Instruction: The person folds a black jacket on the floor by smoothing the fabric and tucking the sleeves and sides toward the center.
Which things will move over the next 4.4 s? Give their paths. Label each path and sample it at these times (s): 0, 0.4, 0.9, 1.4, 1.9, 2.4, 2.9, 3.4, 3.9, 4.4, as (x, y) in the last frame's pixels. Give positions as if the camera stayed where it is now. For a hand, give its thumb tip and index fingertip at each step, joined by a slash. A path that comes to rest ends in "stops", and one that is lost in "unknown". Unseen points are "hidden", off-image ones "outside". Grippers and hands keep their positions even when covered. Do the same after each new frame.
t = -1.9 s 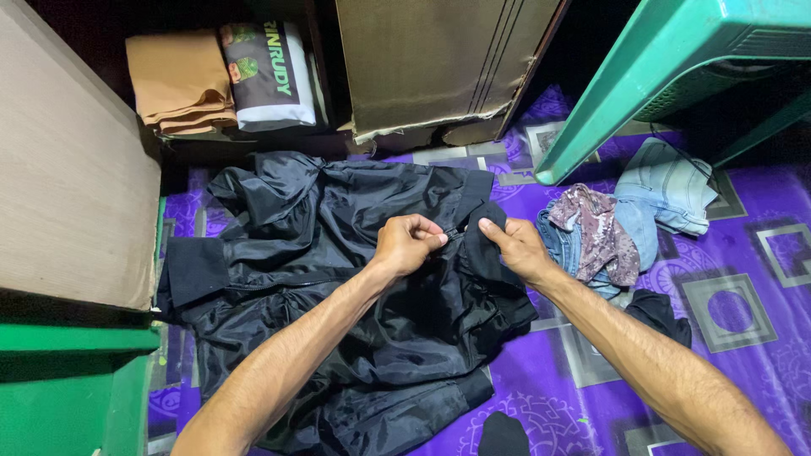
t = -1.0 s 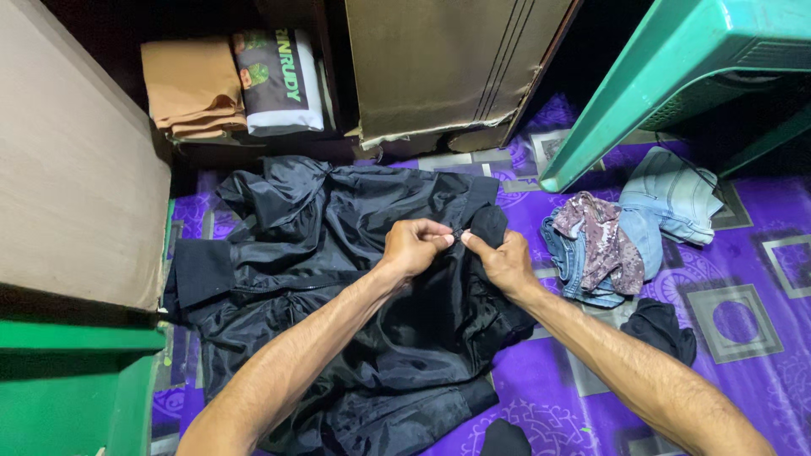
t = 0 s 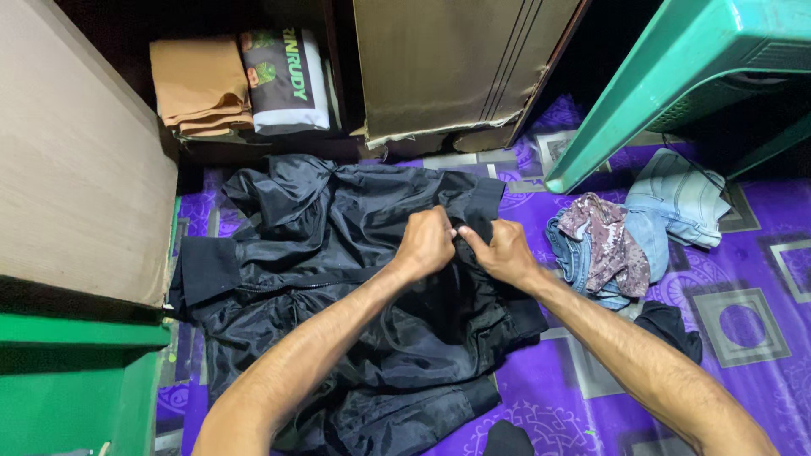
left hand: (450, 229)/(442, 228) (450, 234)/(443, 233) (415, 274)/(404, 259) (362, 298)/(358, 276) (353, 314)/(358, 290) (296, 305)/(296, 295) (273, 264)/(265, 253) (299, 304)/(288, 306) (298, 300)/(296, 305) (304, 314)/(307, 301)
right hand: (464, 232)/(486, 241) (465, 232)/(494, 252) (513, 225)/(511, 237) (496, 243)/(510, 221) (476, 335)/(460, 291) (391, 299)/(392, 283) (370, 261)/(381, 251) (353, 276)/(356, 271) (306, 311)/(321, 302) (330, 295)/(328, 297)

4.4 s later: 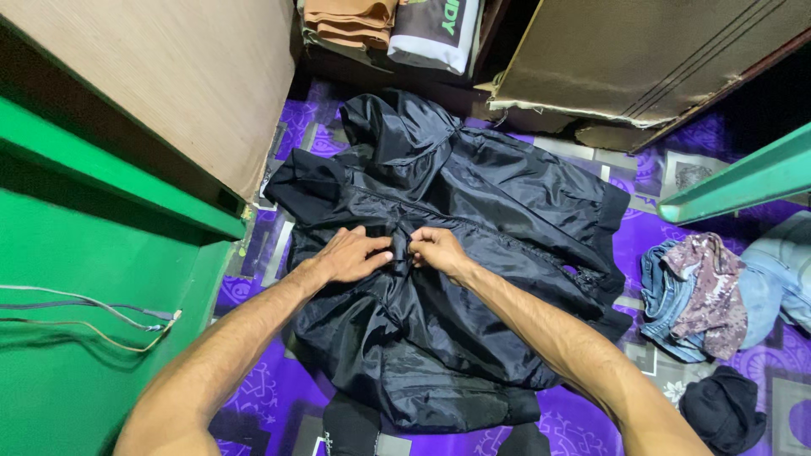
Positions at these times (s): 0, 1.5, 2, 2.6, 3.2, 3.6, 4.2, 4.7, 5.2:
black jacket: (444, 260) (443, 260) (446, 263) (447, 281) (454, 281) (452, 272) (474, 246) (474, 252) (463, 263)
left hand: (388, 257)/(391, 245) (387, 239)/(366, 241) (407, 260)/(407, 212) (393, 311)/(399, 265) (492, 232)/(486, 209) (519, 189)/(521, 166) (528, 131)/(527, 130) (531, 246)/(524, 239) (530, 297)/(525, 289)
right hand: (411, 246)/(408, 247) (399, 243)/(413, 236) (450, 267)/(453, 237) (472, 323)/(474, 275) (580, 235)/(586, 230) (597, 218)/(624, 208) (640, 173)/(656, 172) (598, 253)/(601, 250) (575, 271)/(583, 258)

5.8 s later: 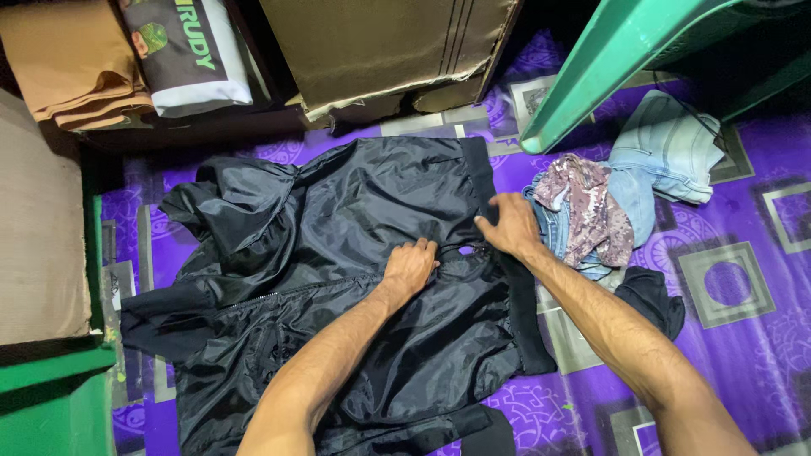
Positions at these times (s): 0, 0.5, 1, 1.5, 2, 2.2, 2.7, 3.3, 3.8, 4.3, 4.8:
black jacket: (352, 291) (354, 294) (353, 296) (348, 292) (340, 297) (342, 297) (337, 304) (336, 295) (340, 297) (348, 286) (350, 284)
left hand: (437, 264)/(427, 251) (447, 241)/(432, 240) (422, 222)/(402, 213) (405, 232)/(399, 224) (386, 237)/(384, 233) (386, 236)/(392, 233) (363, 236)/(365, 241) (385, 217)/(380, 227) (392, 209)/(387, 221) (469, 208)/(474, 201) (396, 252)/(379, 222)
right hand: (478, 225)/(492, 206) (486, 232)/(497, 225) (431, 256)/(431, 249) (463, 204)/(480, 184) (437, 217)/(434, 201) (434, 221)/(432, 207) (443, 236)/(439, 227) (457, 239)/(452, 224) (479, 228)/(465, 212) (487, 194)/(499, 185) (458, 247)/(461, 224)

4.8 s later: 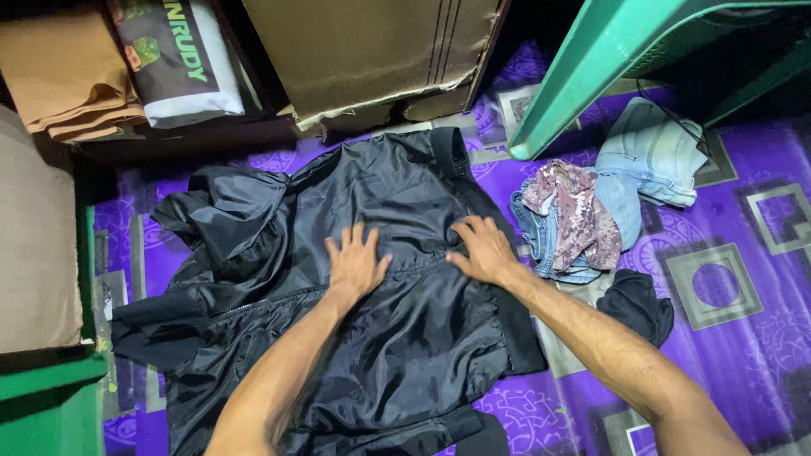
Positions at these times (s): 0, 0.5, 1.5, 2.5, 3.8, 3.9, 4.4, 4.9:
black jacket: (345, 289) (348, 318) (353, 340) (333, 325) (345, 315) (339, 318) (330, 325) (325, 321)
left hand: (390, 258)/(373, 229) (381, 316)/(364, 273) (226, 314)/(210, 293) (200, 295)/(183, 288) (217, 315)/(221, 313) (210, 328)/(215, 328) (258, 333)/(246, 288) (258, 289)/(235, 280)
right hand: (450, 252)/(453, 229) (448, 327)/(458, 268) (256, 262)/(272, 240) (279, 261)/(280, 250) (342, 286)/(343, 280) (339, 310)/(337, 302) (389, 301)/(395, 246) (380, 256)/(402, 241)

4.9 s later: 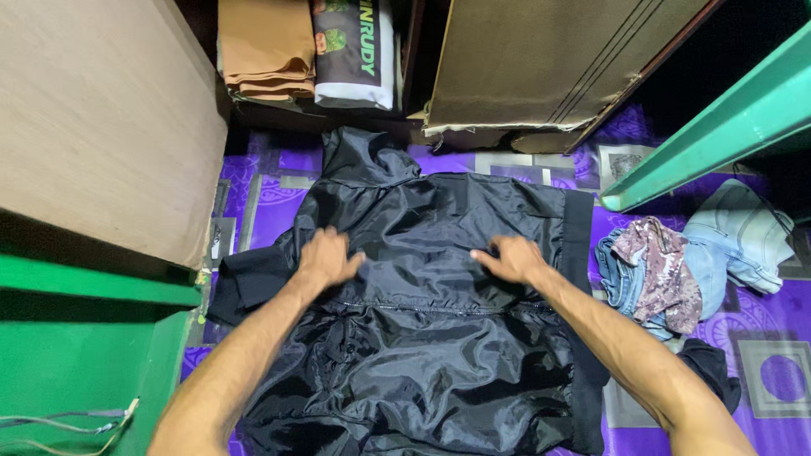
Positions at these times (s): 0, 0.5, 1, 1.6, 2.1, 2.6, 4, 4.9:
black jacket: (412, 304) (416, 297) (415, 300) (420, 299) (420, 298) (420, 296) (431, 327) (421, 331)
left hand: (363, 259)/(341, 246) (370, 155)/(342, 145) (374, 163)/(370, 174) (367, 168)/(385, 173) (360, 138)/(376, 137) (340, 104)/(363, 121) (398, 365)/(411, 339) (308, 250)/(310, 231)
right hand: (476, 257)/(493, 249) (409, 171)/(424, 155) (412, 178)/(413, 180) (410, 163)/(400, 173) (458, 124)/(411, 134) (422, 117)/(408, 114) (482, 327)/(469, 316) (424, 224)/(425, 225)

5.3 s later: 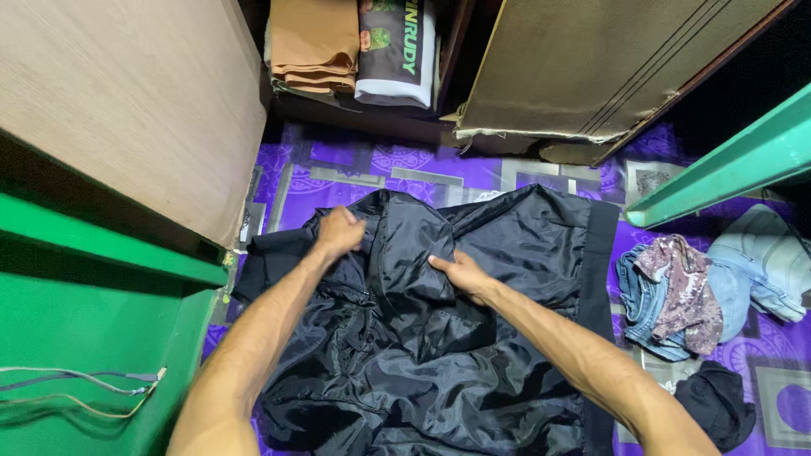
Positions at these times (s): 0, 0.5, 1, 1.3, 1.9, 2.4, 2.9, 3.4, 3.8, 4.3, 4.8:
black jacket: (433, 319) (438, 321) (430, 324) (422, 319) (428, 297) (432, 281) (433, 273) (444, 270) (439, 291) (422, 294) (444, 288)
left hand: (362, 223)/(356, 232) (399, 189)/(381, 207) (370, 231)/(348, 218) (408, 265)/(386, 228) (402, 236)/(385, 200) (459, 194)/(438, 169) (493, 195)/(483, 179) (486, 191)/(500, 179) (482, 250)/(502, 244) (484, 277)/(488, 250) (507, 259)/(509, 231)
right hand: (430, 258)/(426, 255) (435, 209)/(424, 220) (425, 276)/(437, 277) (441, 299)/(445, 260) (428, 272)/(438, 236) (507, 216)/(514, 204) (571, 203)/(562, 162) (593, 199)/(589, 189) (583, 275)/(575, 261) (572, 281)/(547, 248) (585, 281)/(566, 233)

